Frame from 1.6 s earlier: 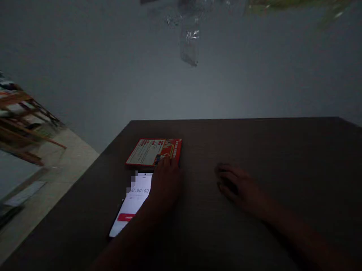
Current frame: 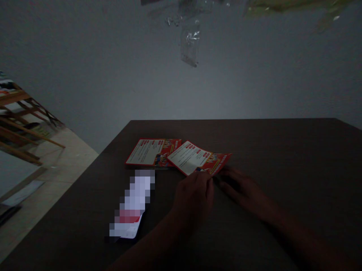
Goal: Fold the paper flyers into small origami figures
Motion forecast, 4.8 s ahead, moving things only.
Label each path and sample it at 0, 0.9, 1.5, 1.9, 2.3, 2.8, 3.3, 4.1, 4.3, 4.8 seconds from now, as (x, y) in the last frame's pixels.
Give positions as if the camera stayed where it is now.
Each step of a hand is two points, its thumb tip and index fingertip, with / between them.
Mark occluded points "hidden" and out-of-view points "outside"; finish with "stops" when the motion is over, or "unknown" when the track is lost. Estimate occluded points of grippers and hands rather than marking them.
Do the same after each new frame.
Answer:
red and blue paper flyer: (198, 160) (225, 170) (228, 179) (224, 189) stops
left hand: (210, 181)/(211, 180) (216, 186)/(213, 187) (210, 180)/(202, 172) (213, 181)/(211, 182) stops
right hand: (222, 183)/(214, 175) (234, 170)/(225, 166) (230, 175)/(228, 168) (223, 186)/(223, 173) (224, 183)/(223, 171) (224, 183)/(224, 173) stops

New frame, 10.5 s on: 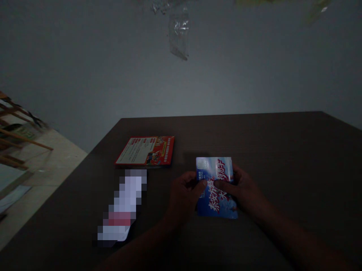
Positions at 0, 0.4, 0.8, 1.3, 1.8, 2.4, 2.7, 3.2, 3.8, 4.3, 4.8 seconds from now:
red and blue paper flyer: (216, 187) (216, 187) (216, 186) (214, 183) (211, 183) (209, 181) (210, 180) (208, 178) (207, 176) (205, 175) (204, 174)
left hand: (207, 182)/(205, 180) (207, 182)/(205, 179) (207, 181)/(205, 178) (204, 179)/(203, 176) (202, 177)/(200, 172) (201, 175)/(198, 172) (201, 175)/(198, 172) (199, 174)/(196, 172) (197, 172)/(193, 171) (195, 171)/(192, 169) (194, 170)/(190, 170)
right hand: (214, 181)/(217, 171) (214, 181)/(217, 171) (215, 181)/(217, 169) (221, 180)/(221, 164) (225, 178)/(224, 163) (223, 177)/(223, 181) (223, 176)/(225, 182) (221, 178)/(223, 183) (221, 179)/(223, 185) stops

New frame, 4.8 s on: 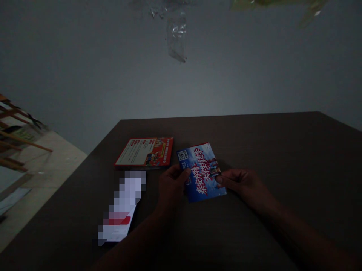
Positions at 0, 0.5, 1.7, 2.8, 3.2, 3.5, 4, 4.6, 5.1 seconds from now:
red and blue paper flyer: (201, 172) (203, 177) (207, 184) stops
left hand: (191, 169)/(188, 168) (194, 173)/(192, 171) (196, 178)/(193, 164) (222, 200)/(219, 186) (222, 201)/(218, 186) (222, 202)/(218, 187) (222, 201)/(218, 185) stops
right hand: (217, 179)/(217, 185) (219, 178)/(218, 174) (223, 184)/(219, 183) (222, 186)/(220, 183) (223, 189)/(221, 183) (224, 193)/(222, 187) (225, 197)/(223, 185) (227, 203)/(221, 184) (228, 208)/(222, 186)

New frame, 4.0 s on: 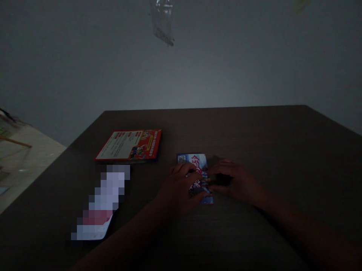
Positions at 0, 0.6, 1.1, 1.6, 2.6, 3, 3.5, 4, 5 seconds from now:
red and blue paper flyer: (194, 178) (194, 178) (194, 177) (193, 177) (193, 179) (193, 178) (194, 178) (193, 178) (198, 165)
left hand: (207, 194)/(205, 178) (205, 194)/(204, 179) (205, 193)/(204, 179) (205, 193)/(205, 178) (205, 193)/(204, 178) (205, 193)/(204, 179) (207, 202)/(206, 180) (205, 203)/(206, 188) (188, 174)/(183, 158)
right hand: (211, 190)/(209, 178) (212, 196)/(207, 177) (213, 201)/(207, 179) (211, 200)/(203, 178) (211, 202)/(203, 164) (211, 203)/(204, 158) (213, 208)/(205, 157) (214, 206)/(207, 156) (221, 171)/(214, 169)

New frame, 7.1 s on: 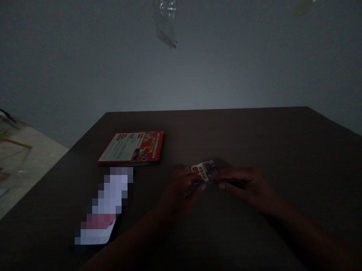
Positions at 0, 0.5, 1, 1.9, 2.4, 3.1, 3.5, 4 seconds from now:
red and blue paper flyer: (202, 176) (203, 177) (207, 184) (207, 185) (210, 189) (211, 192) (204, 181) (201, 177)
left hand: (203, 187)/(205, 182) (204, 194)/(206, 190) (200, 203)/(204, 191) (204, 184)/(204, 189) (206, 186)/(206, 192) (207, 187)/(208, 192) (202, 180)/(201, 183) (199, 177)/(198, 180)
right hand: (219, 187)/(214, 184) (220, 192)/(215, 186) (228, 186)/(216, 180) (222, 180)/(221, 185) (223, 175)/(224, 180) (228, 168)/(220, 163) (219, 179)/(216, 184) (216, 181)/(215, 188)

